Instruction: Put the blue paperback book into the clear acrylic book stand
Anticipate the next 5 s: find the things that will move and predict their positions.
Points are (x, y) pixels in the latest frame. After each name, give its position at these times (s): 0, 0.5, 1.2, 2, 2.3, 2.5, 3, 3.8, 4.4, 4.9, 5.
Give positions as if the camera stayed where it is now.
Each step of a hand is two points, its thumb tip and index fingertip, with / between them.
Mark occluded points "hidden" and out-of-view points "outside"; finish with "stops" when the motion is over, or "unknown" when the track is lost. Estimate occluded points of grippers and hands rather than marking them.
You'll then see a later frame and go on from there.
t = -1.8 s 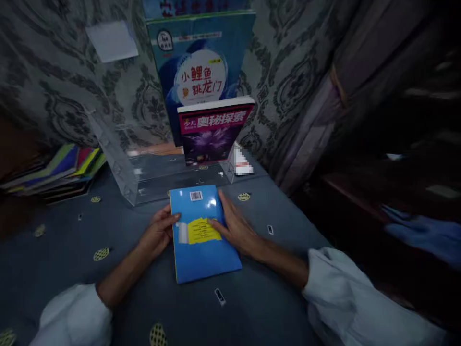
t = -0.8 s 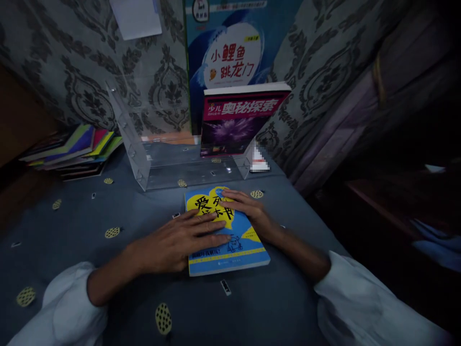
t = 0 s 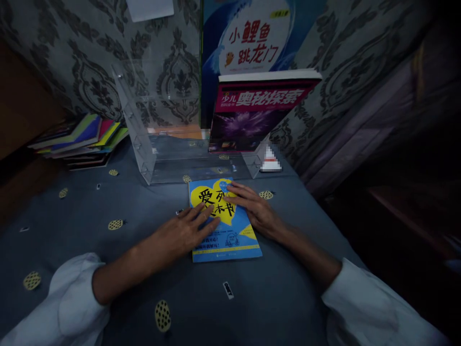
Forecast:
left hand: (196, 231)/(219, 221) (180, 199)/(194, 187) (192, 193)/(202, 189) (220, 190)/(236, 183) (220, 190)/(236, 185) (221, 193)/(238, 188) (226, 202)/(241, 199) (228, 213)/(245, 211) (231, 224)/(247, 225) (235, 235)/(252, 235) (236, 236)/(253, 238)
right hand: (237, 205)/(222, 198) (233, 201)/(223, 189) (231, 201)/(223, 186) (233, 199)/(228, 185) (237, 203)/(229, 189) (238, 211)/(229, 196) (240, 217)/(232, 201) (249, 229)/(237, 216) (257, 239)/(246, 236) (260, 241)/(255, 251) (262, 239)/(258, 251)

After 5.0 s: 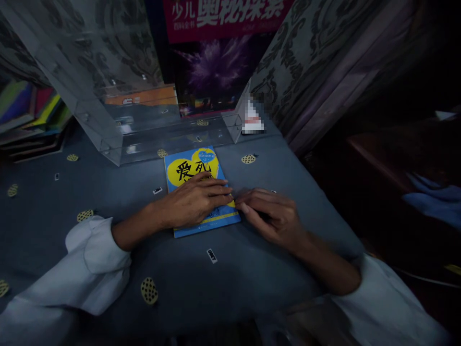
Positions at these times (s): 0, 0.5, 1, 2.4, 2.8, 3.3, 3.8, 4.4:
left hand: (217, 205)/(234, 204) (226, 224)/(243, 222) (230, 234)/(238, 225) (204, 250)/(209, 233) (188, 251)/(194, 239) (182, 250)/(188, 241) (180, 230)/(184, 221) (182, 225)/(187, 209)
right hand: (241, 204)/(238, 216) (248, 198)/(244, 216) (244, 208)/(243, 224) (228, 240)/(209, 229) (212, 238)/(196, 230) (188, 234)/(171, 227) (173, 196)/(160, 189) (170, 179)/(159, 171)

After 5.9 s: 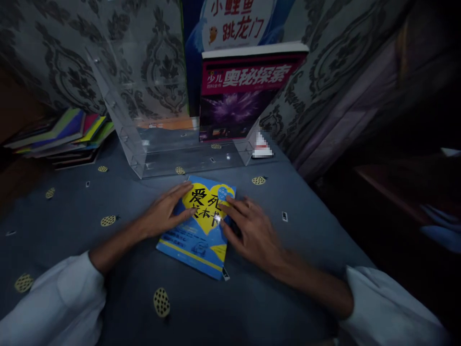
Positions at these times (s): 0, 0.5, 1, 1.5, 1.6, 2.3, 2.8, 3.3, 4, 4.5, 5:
blue paperback book with yellow heart: (200, 223) (187, 216) (190, 215) (189, 215) (189, 217) (183, 213) (182, 217) (182, 217) (185, 223) (194, 222) (210, 194)
left hand: (195, 209)/(194, 186) (217, 228)/(212, 201) (217, 227)/(214, 211) (217, 228)/(214, 210) (214, 232)/(213, 211) (176, 264)/(192, 230) (177, 264)/(190, 236) (172, 224)/(176, 201) (175, 192)/(174, 186) (171, 197)/(180, 179) (188, 200)/(192, 169)
right hand: (223, 219)/(218, 205) (236, 206)/(225, 199) (247, 198)/(236, 192) (239, 210)/(226, 203) (238, 210)/(225, 204) (229, 205)/(216, 200) (191, 262)/(174, 258) (198, 236)/(186, 231) (206, 229)/(201, 211) (215, 221)/(208, 206) (235, 197)/(229, 195)

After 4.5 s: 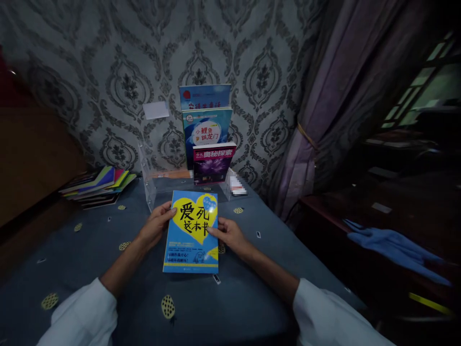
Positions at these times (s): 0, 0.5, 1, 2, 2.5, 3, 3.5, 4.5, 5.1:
blue paperback book with yellow heart: (192, 231) (201, 212) (212, 173) (215, 155) (212, 161) stops
left hand: (180, 210)/(184, 204) (189, 213)/(190, 198) (199, 183)/(197, 169) (200, 163)/(198, 157) (200, 166)/(195, 163) (198, 166)/(195, 164) (198, 167)/(195, 164) (198, 164)/(191, 153) (197, 164)/(192, 153)
right hand: (205, 227)/(201, 224) (216, 212)/(213, 214) (223, 179)/(219, 176) (223, 159)/(221, 154) (226, 163)/(227, 162) (227, 161)/(223, 159) (227, 161)/(225, 162) stops

